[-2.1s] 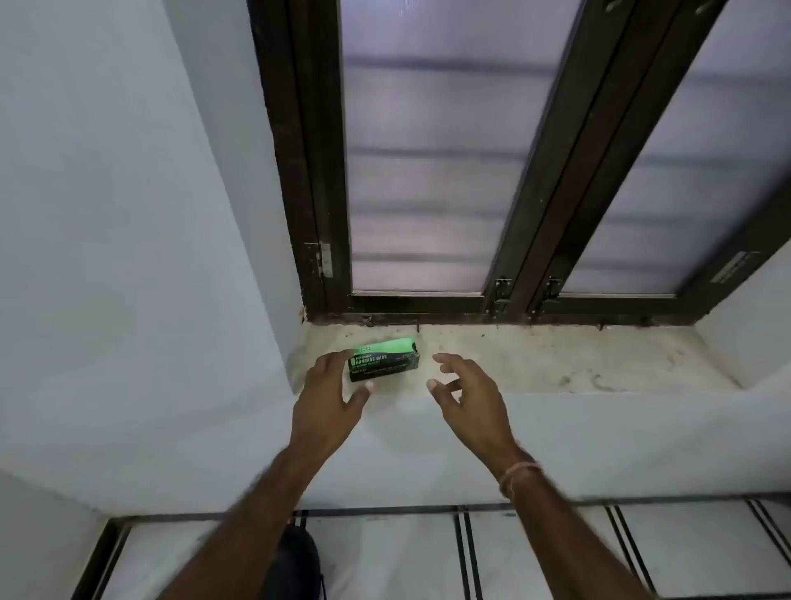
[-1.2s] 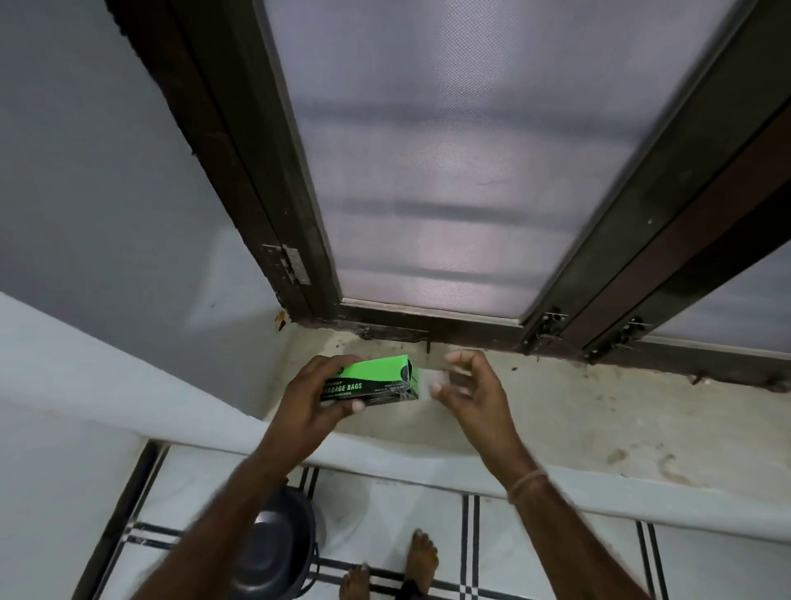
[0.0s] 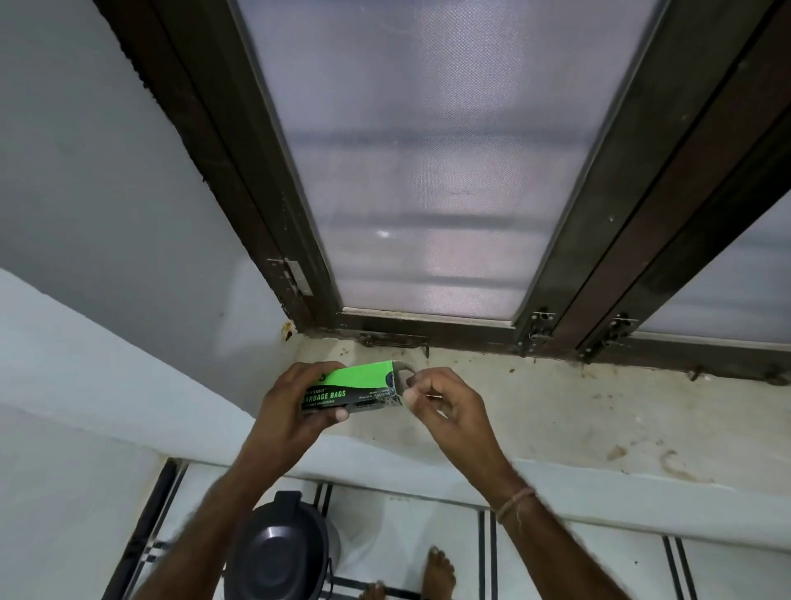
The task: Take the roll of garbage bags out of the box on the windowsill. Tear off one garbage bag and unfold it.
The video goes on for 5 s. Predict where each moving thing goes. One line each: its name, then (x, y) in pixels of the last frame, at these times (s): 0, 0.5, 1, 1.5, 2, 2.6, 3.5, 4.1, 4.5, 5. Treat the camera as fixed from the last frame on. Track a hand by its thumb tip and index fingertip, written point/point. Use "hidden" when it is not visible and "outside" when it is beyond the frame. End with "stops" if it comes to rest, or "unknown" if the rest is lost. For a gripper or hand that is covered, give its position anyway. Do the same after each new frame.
green and black garbage bag box: (350, 388) (366, 369) (354, 371) (348, 377) (347, 377) (346, 373) (369, 376) (364, 387) stops
roll of black garbage bags: hidden hidden hidden hidden hidden (397, 372) (454, 380) (399, 397) (350, 462) (275, 524)
single black garbage bag: hidden hidden hidden hidden hidden hidden hidden hidden (391, 433) (339, 508)
left hand: (348, 411)/(343, 368) (358, 382)/(366, 334) (348, 399)/(357, 352) (344, 404)/(345, 360) (341, 404)/(349, 362) (339, 398)/(346, 356) (352, 406)/(354, 355) (393, 380)/(396, 367) (353, 411)/(376, 406) (284, 477)/(317, 471)
right hand: (407, 391)/(408, 398) (411, 380)/(402, 364) (411, 369)/(423, 378) (398, 377)/(397, 362) (399, 375)/(392, 367) (408, 370)/(409, 369) (469, 383)/(473, 371) (414, 402)/(422, 383) (411, 400)/(395, 411) (340, 457)/(351, 494)

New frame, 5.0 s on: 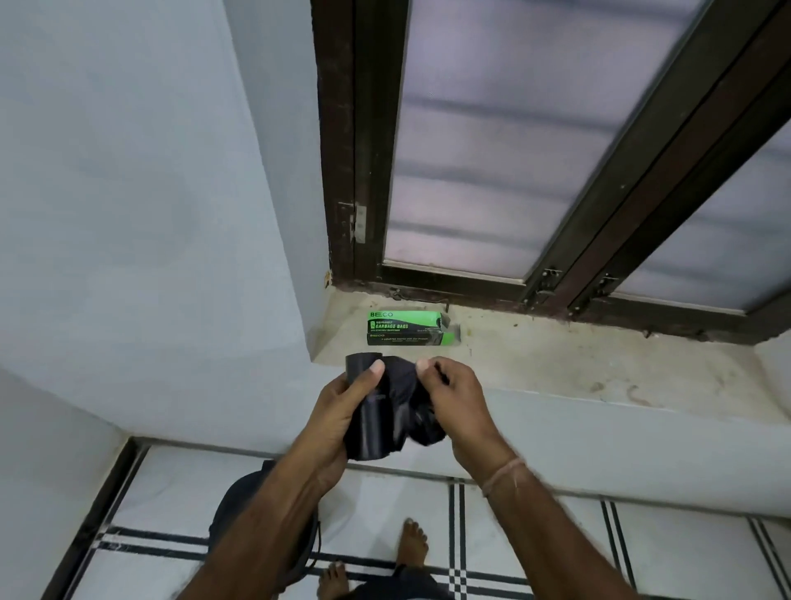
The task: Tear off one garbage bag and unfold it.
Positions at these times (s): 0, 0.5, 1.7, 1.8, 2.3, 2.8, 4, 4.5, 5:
roll of black garbage bags: (366, 406) (333, 426) (327, 437) (319, 433) (321, 430) (330, 432) (337, 425) (409, 376) (491, 320)
single black garbage bag: (413, 398) (393, 414) (377, 424) (376, 418) (381, 419) (380, 434) (443, 442) (450, 444) (513, 372)
left hand: (381, 363)/(394, 370) (350, 386)/(367, 386) (328, 376)/(361, 397) (325, 375)/(358, 396) (328, 374)/(356, 392) (342, 376)/(363, 391) (349, 380)/(351, 385) (394, 339)/(404, 345) (436, 341)/(425, 299)
right hand: (415, 357)/(420, 390) (413, 385)/(394, 389) (372, 389)/(363, 409) (392, 384)/(377, 393) (388, 388)/(377, 394) (359, 404)/(363, 420) (450, 370)/(433, 399) (423, 372)/(411, 367) (498, 326)/(495, 311)

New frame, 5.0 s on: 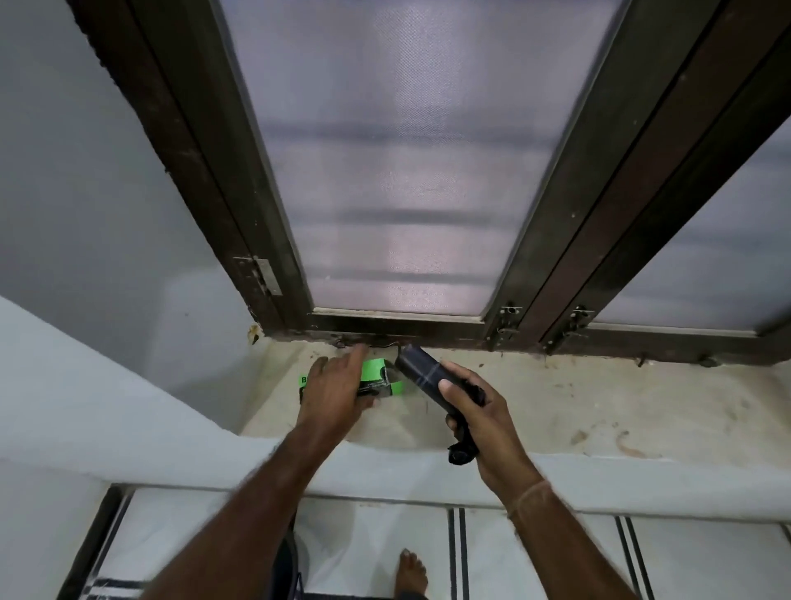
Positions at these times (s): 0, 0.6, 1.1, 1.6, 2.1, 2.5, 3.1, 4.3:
green and black garbage bag box: (356, 380) (344, 380) (340, 387) (342, 395) (359, 391) (356, 392) (365, 383) (355, 386)
roll of black garbage bags: (435, 379) (431, 386) (425, 388) (423, 400) (421, 394) (410, 389) hidden hidden
single black garbage bag: (462, 445) (490, 431) (479, 433) (475, 439) (457, 438) (438, 440) (442, 397) (451, 418)
left hand: (381, 399)/(366, 350) (367, 399)/(378, 347) (365, 410)/(375, 361) (360, 413)/(381, 361) (371, 418)/(374, 358) (366, 414)/(367, 373) (383, 402)/(368, 361) (364, 407)/(353, 362)
right hand: (442, 386)/(441, 366) (445, 374)/(433, 369) (439, 383)/(432, 371) (432, 400)/(425, 383) (428, 383)/(428, 388) (420, 388)/(406, 374) (407, 380)/(416, 342) (414, 378)/(400, 360)

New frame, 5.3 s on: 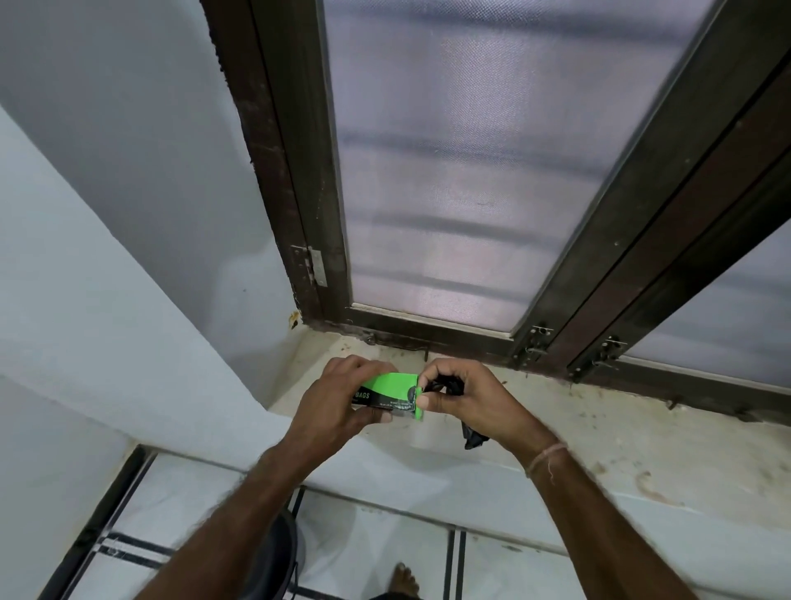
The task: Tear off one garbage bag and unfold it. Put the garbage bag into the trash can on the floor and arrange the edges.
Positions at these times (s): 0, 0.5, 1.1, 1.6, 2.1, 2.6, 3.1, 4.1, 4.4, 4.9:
green and black garbage bag box: (383, 392) (386, 399) (394, 404) (386, 395) (377, 389) (365, 391) stops
single black garbage bag: (463, 411) (470, 423) (463, 429) (443, 435) (432, 438) (400, 468) (187, 585) outside outside outside
left hand: (392, 412)/(396, 369) (395, 419)/(399, 376) (401, 425)/(404, 382) (397, 416)/(394, 376) (380, 408)/(383, 367) (397, 431)/(385, 426) (185, 543)/(217, 531) outside outside outside
right hand: (416, 400)/(420, 392) (429, 398)/(431, 399) (429, 397)/(431, 397) (420, 403)/(424, 397) (408, 399)/(409, 379) (414, 398)/(382, 411) (185, 537)/(181, 546) outside outside outside

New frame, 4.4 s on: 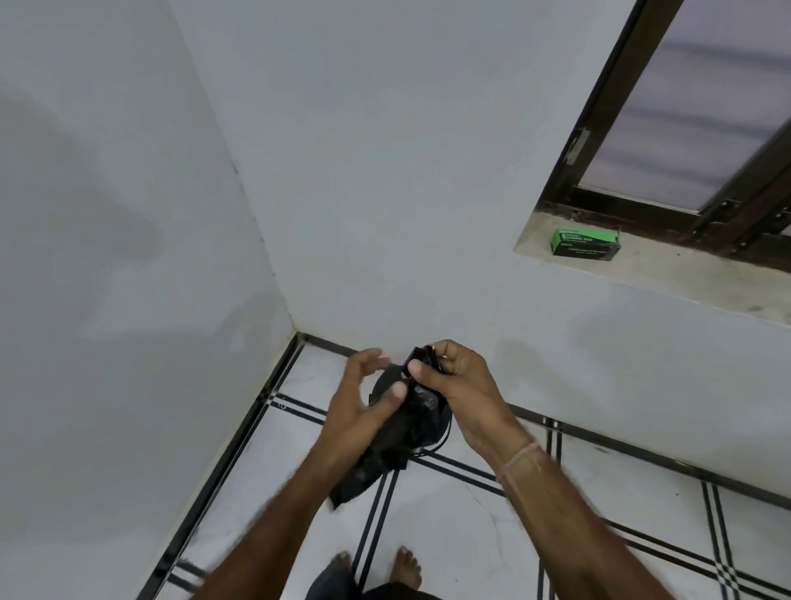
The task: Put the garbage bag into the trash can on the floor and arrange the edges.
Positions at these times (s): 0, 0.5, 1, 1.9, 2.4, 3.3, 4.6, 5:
single black garbage bag: (391, 430) (382, 383) (356, 393) (338, 398) (353, 412) (397, 406) (430, 383) (439, 377)
left hand: (406, 385)/(388, 359) (358, 350)/(377, 365) (335, 348)/(351, 352) (337, 356)/(341, 359) (345, 356)/(358, 360) (390, 344)/(393, 364) (442, 361)/(440, 365) (431, 355)/(441, 370)
right hand: (409, 366)/(417, 363) (405, 355)/(406, 367) (382, 361)/(374, 370) (360, 360)/(357, 373) (361, 363)/(357, 360) (400, 352)/(386, 362) (468, 310)/(474, 315) (429, 357)/(434, 373)

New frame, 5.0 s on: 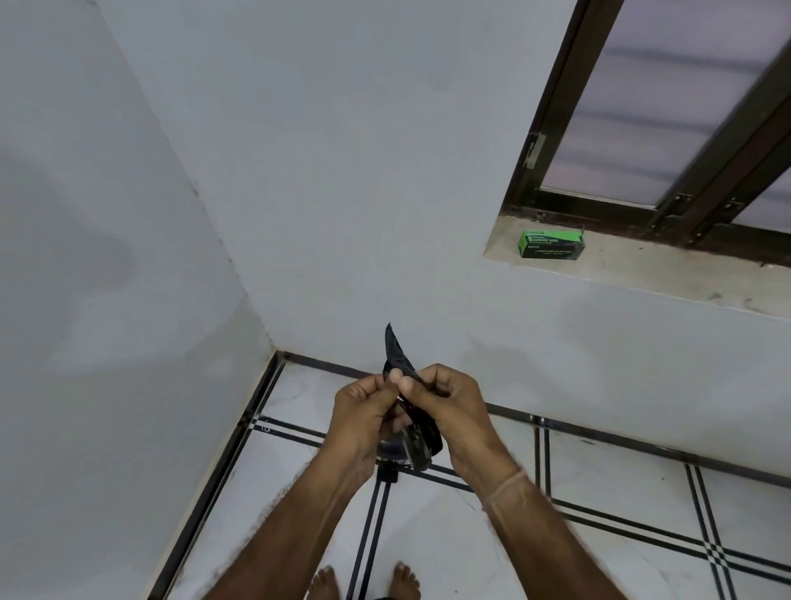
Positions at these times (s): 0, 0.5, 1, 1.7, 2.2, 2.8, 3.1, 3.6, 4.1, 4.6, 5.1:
single black garbage bag: (410, 396) (405, 402) (391, 415) (409, 394) (409, 421) (391, 381) (393, 393) (344, 456) (325, 391) (345, 399) (393, 386)
left hand: (402, 374)/(413, 388) (326, 391)/(348, 394) (311, 370)/(330, 380) (362, 379)/(390, 384) (335, 381)/(351, 385) (364, 354)/(379, 356) (334, 326)/(346, 333) (271, 385)/(303, 405) (262, 358)/(284, 370) (295, 368)/(324, 373) (354, 365)/(375, 363)
right hand: (398, 377)/(405, 392) (450, 372)/(433, 382) (430, 401)/(420, 387) (458, 375)/(443, 361) (450, 376)/(447, 363) (404, 402)/(414, 381) (417, 322)/(432, 317) (398, 424)/(397, 398) (355, 388)/(385, 339) (362, 400)/(391, 354) (397, 397)/(430, 369)

